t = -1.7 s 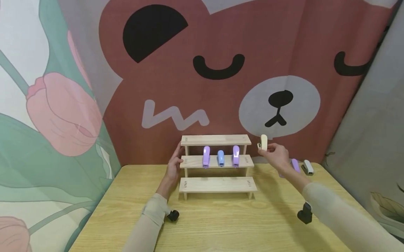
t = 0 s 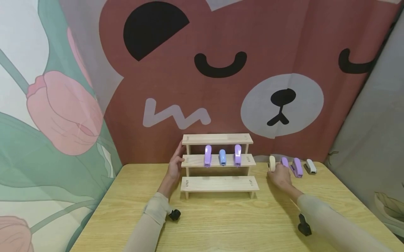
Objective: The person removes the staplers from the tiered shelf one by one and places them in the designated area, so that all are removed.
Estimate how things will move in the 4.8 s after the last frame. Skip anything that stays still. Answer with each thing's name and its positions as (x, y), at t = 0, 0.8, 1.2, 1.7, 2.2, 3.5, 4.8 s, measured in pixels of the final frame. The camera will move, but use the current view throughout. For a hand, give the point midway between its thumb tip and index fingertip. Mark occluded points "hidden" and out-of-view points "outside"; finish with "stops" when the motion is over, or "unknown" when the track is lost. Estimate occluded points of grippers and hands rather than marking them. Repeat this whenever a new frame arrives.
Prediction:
purple stapler: (238, 155) (238, 155) (238, 155) (238, 155) (238, 154) (241, 154) (278, 164)
right hand: (274, 174) (268, 157) (258, 155) (243, 158) (237, 161) (240, 161) (278, 172)

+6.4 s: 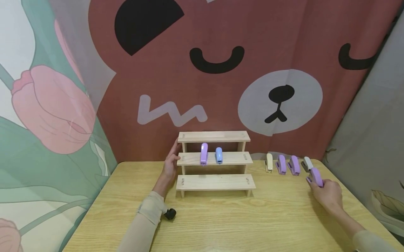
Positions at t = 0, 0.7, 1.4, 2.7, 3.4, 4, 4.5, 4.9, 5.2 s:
right hand: (316, 186) (319, 187) (319, 177) (255, 162) (223, 158) stops

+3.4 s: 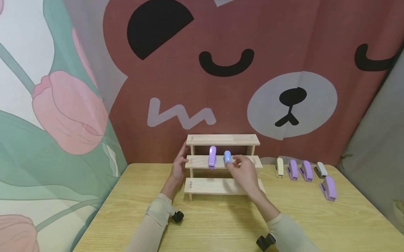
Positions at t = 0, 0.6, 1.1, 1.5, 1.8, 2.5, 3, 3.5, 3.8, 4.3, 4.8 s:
small blue stapler: (227, 157) (227, 158) (226, 158) (226, 157) (228, 157) (243, 157) (265, 160) (284, 165) (292, 169) (301, 178) (307, 184)
right hand: (232, 161) (228, 161) (228, 163) (229, 163) (231, 162) (244, 163) (267, 166) (286, 171) (294, 176) (304, 184) (307, 192)

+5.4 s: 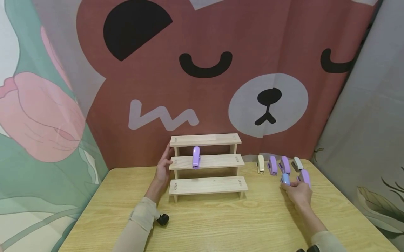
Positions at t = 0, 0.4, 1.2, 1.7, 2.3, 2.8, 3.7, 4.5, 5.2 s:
right hand: (287, 187) (287, 188) (289, 176) (285, 166) (268, 162) (241, 160) (203, 162) (195, 162) (195, 163)

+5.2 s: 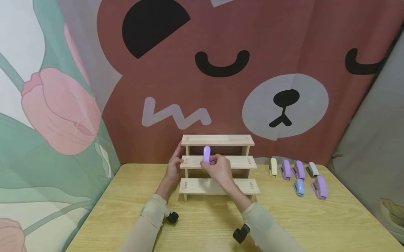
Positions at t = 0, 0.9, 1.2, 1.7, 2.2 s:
purple stapler: (206, 155) (226, 155) (237, 156) (258, 158) (273, 166)
right hand: (206, 163) (226, 163) (237, 165) (258, 166) (274, 174)

